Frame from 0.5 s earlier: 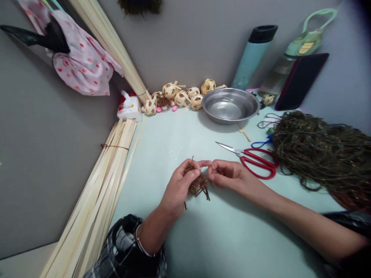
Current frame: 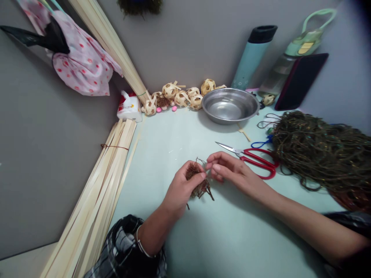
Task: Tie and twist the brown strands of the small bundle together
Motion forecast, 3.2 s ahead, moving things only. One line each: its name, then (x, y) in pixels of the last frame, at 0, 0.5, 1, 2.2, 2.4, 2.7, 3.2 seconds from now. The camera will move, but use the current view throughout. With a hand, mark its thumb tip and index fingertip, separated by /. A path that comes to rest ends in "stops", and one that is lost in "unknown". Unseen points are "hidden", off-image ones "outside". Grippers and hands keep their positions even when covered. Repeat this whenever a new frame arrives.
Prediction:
right hand: (211, 166)/(208, 165) (212, 166)/(211, 165) (207, 176)/(212, 179) (209, 168)/(216, 182) (208, 170)/(213, 176) (209, 173)/(211, 176) (208, 176)/(209, 175)

